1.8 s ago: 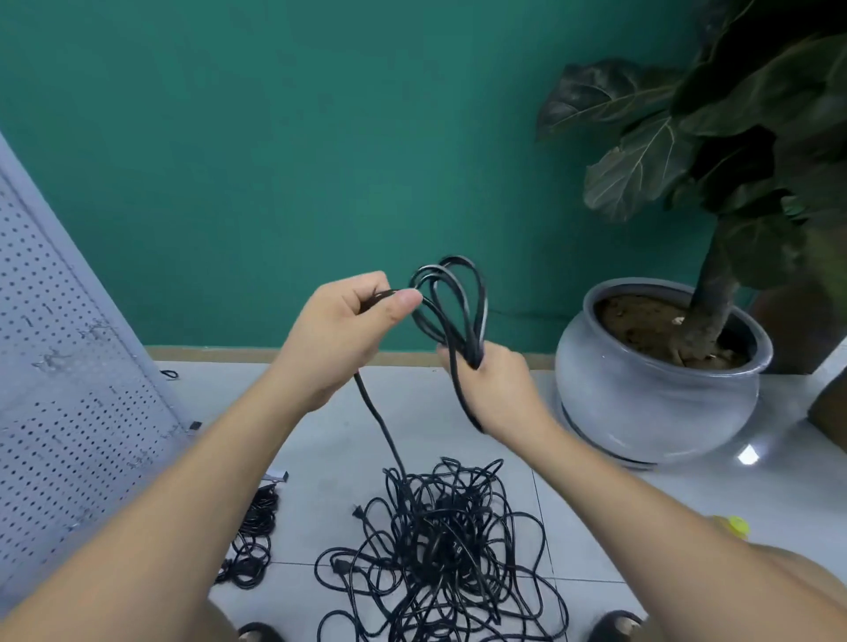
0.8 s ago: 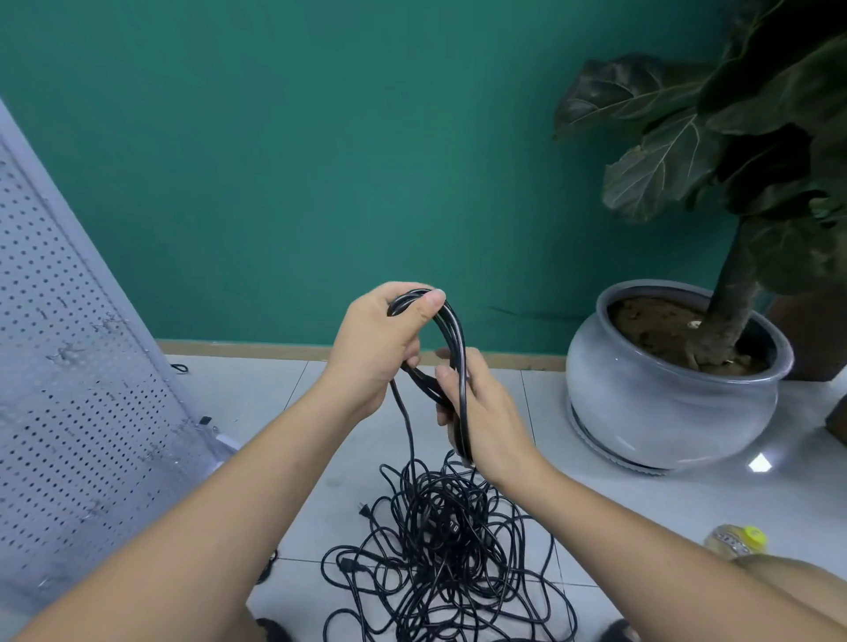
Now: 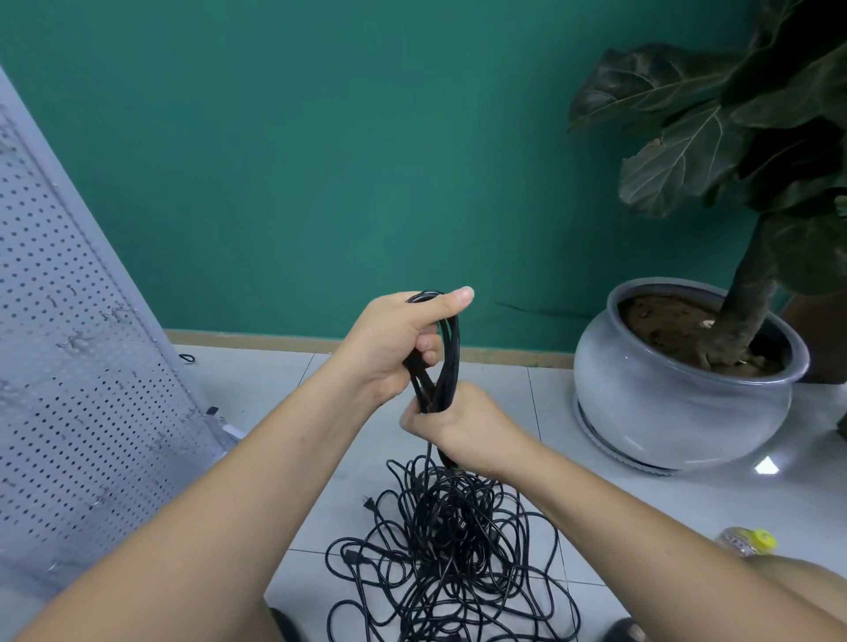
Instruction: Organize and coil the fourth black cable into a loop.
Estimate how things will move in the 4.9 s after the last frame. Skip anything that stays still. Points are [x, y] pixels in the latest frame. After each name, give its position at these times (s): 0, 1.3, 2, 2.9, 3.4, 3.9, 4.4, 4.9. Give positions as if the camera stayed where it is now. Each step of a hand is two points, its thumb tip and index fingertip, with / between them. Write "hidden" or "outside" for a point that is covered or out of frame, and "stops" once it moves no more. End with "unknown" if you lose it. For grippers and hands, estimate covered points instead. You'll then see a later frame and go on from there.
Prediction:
long black power cable: [439, 377] [563, 283] [477, 343] [459, 394] [457, 379] [458, 382] [456, 366] [446, 373]
left hand: [471, 298]/[425, 307] [460, 433]/[441, 456] [457, 349]/[446, 351] [425, 379]/[373, 358] [455, 318]/[423, 322] [461, 302]/[424, 294] [453, 286]/[426, 283] [464, 292]/[440, 281]
right hand: [408, 419]/[422, 428] [538, 305]/[566, 321] [443, 339]/[451, 373] [458, 407]/[462, 418] [436, 392]/[461, 409] [433, 395]/[457, 414] [428, 359]/[424, 373] [424, 425]/[419, 431]

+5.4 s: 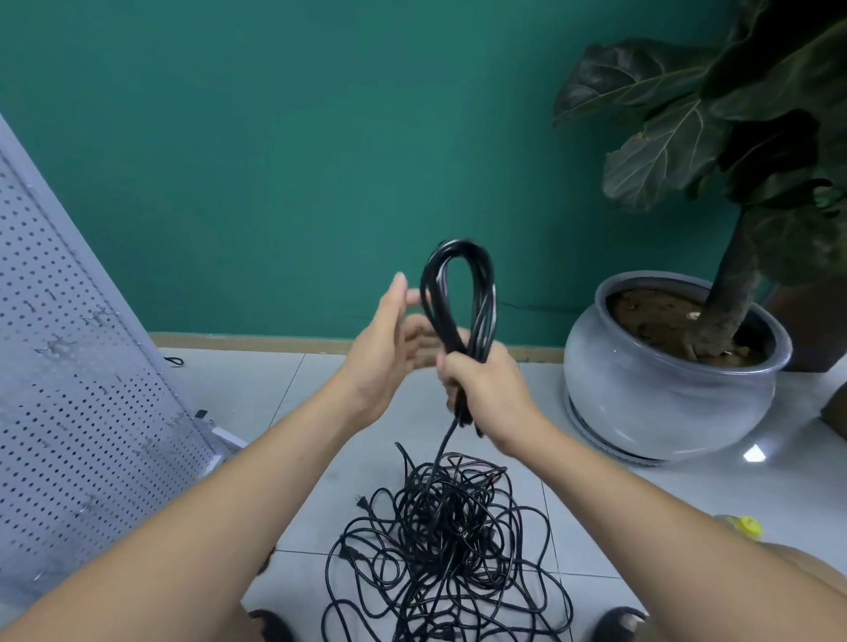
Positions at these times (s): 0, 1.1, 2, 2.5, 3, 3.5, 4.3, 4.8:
long black power cable: [470, 334] [510, 321] [443, 383] [443, 395] [429, 366] [475, 334] [568, 277] [513, 309]
left hand: [411, 284]/[444, 310] [471, 359]/[452, 388] [447, 329]/[409, 303] [447, 320]/[441, 302] [447, 277]/[425, 262] [436, 310]/[458, 341] [498, 443]/[461, 474] [455, 322]/[433, 364]
right hand: [446, 372]/[446, 376] [492, 333]/[508, 349] [410, 380]/[413, 425] [423, 436]/[413, 430] [393, 404]/[403, 412] [448, 365]/[455, 381] [538, 302]/[569, 313] [487, 330]/[508, 342]

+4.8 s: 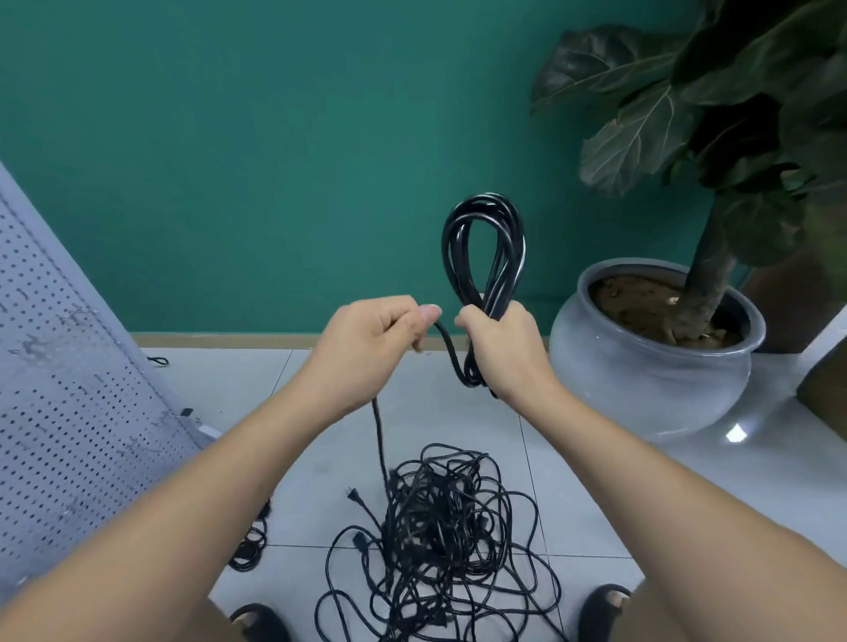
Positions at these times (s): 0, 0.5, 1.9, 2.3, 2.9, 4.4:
long black power cable: [490, 294] [562, 261] [422, 361] [426, 367] [424, 367] [534, 271]
left hand: [432, 308]/[412, 350] [410, 408]/[394, 433] [402, 301]/[402, 297] [423, 285]/[425, 283] [451, 291]/[441, 230] [476, 411]/[444, 449]
right hand: [465, 316]/[486, 327] [535, 281]/[562, 294] [404, 350]/[400, 382] [378, 403]/[389, 385] [386, 412]/[415, 412] [502, 303]/[531, 308]

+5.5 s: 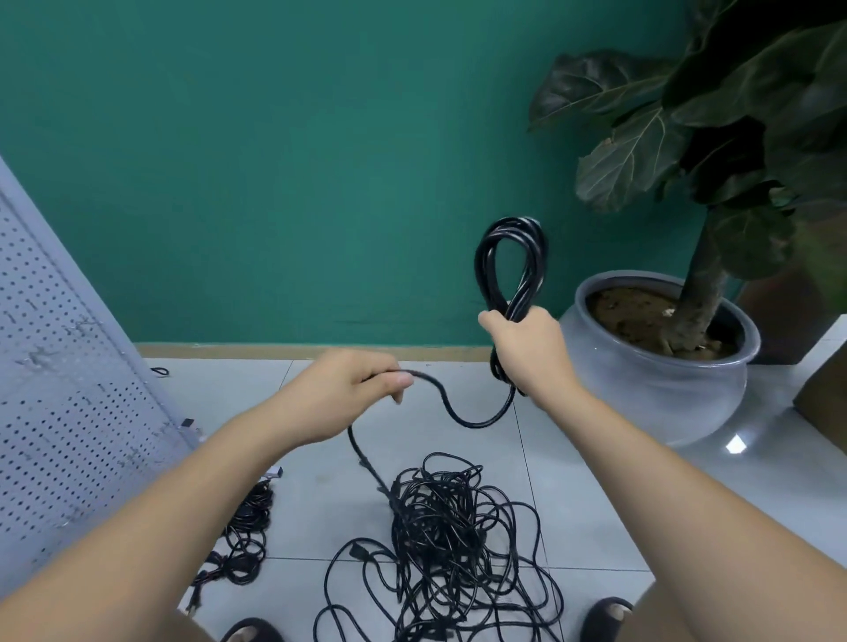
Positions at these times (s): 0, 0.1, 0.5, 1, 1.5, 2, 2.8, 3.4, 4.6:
long black power cable: [511, 303] [490, 322] [428, 372] [426, 367] [426, 373] [421, 364] [513, 282] [495, 306] [408, 405]
left hand: [406, 373]/[393, 398] [411, 328]/[403, 353] [421, 298]/[396, 303] [417, 286]/[402, 286] [429, 290]/[416, 293] [436, 272]/[419, 265] [469, 474]/[466, 489] [426, 349]/[416, 386] [412, 302]/[383, 310]
right hand: [490, 319]/[516, 332] [469, 331]/[491, 349] [403, 398]/[430, 399] [395, 368]/[412, 388] [388, 417]/[407, 407] [401, 410]/[412, 414] [474, 315]/[493, 330] [481, 328]/[505, 334] [385, 435]/[424, 439]

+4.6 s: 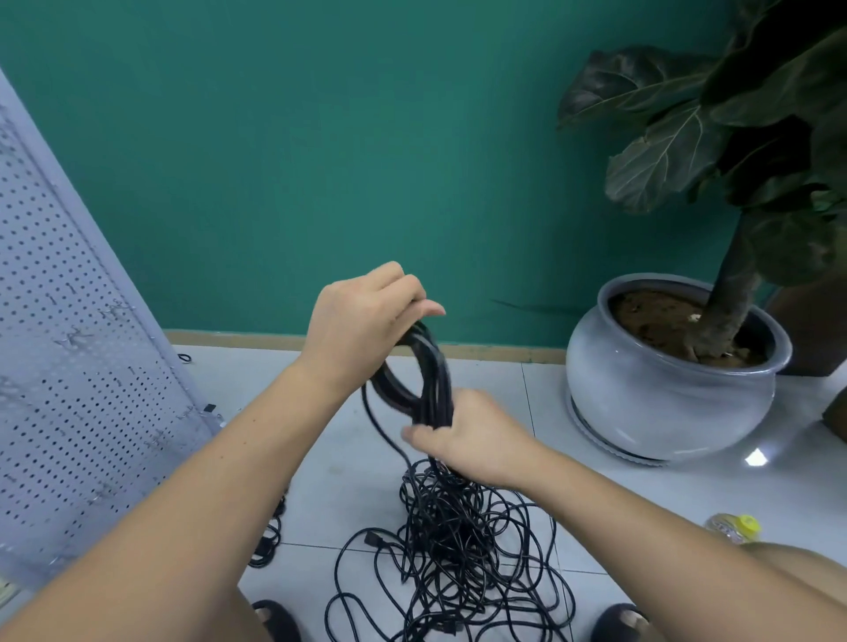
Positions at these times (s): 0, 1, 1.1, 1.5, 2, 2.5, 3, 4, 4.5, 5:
long black power cable: [431, 398] [443, 378] [445, 375] [451, 371] [441, 370] [466, 361] [534, 291] [448, 373] [430, 386] [433, 403]
left hand: [440, 297]/[410, 303] [417, 292]/[405, 337] [419, 289]/[402, 317] [439, 285]/[435, 288] [439, 293]/[435, 254] [438, 279]/[434, 273] [491, 455]/[501, 473] [440, 337]/[406, 331] [442, 322]/[395, 302] [454, 325]/[428, 340]
right hand: [407, 428]/[446, 433] [438, 405]/[459, 412] [435, 401]/[461, 406] [428, 404]/[439, 409] [410, 436]/[423, 429] [443, 406]/[464, 405] [497, 332]/[508, 338] [453, 340]/[448, 414] [412, 414]/[444, 424] [409, 447]/[422, 444]

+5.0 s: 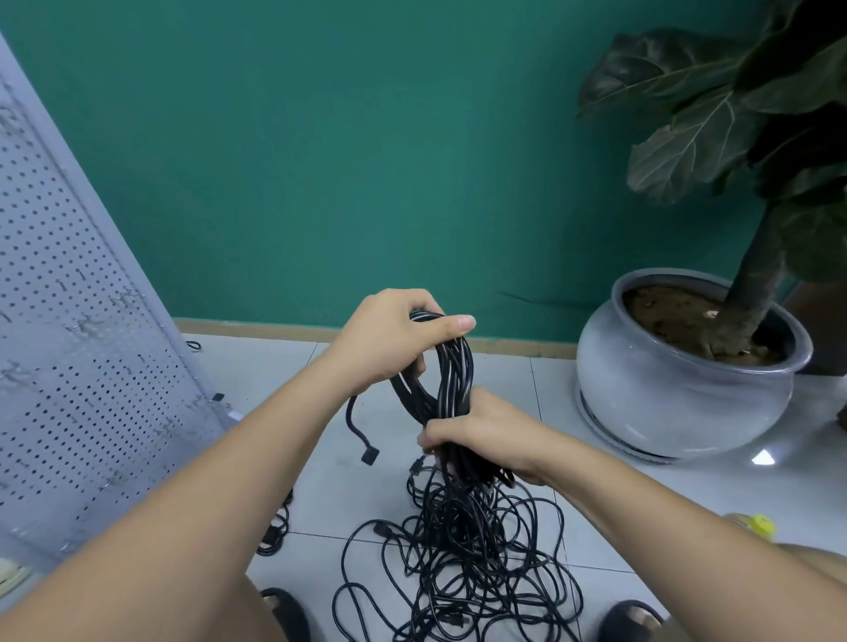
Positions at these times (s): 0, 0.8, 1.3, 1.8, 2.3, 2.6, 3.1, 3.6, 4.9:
long black power cable: [450, 397] [445, 410] [451, 404] [514, 363] [446, 448] [435, 443] [510, 333] [513, 338] [484, 333]
left hand: [474, 318]/[445, 333] [424, 281]/[416, 306] [457, 383]/[450, 387] [486, 426]/[462, 430] [474, 380]/[443, 380] [448, 367]/[427, 374] [478, 373]/[495, 387] [465, 396]/[501, 390] [478, 325]/[449, 364]
right hand: [425, 442]/[439, 439] [442, 450]/[458, 438] [450, 445]/[472, 427] [516, 385]/[531, 386] [461, 465]/[472, 464] [440, 467]/[467, 465] [505, 362]/[525, 376] [506, 358]/[532, 370] [483, 355]/[498, 362]

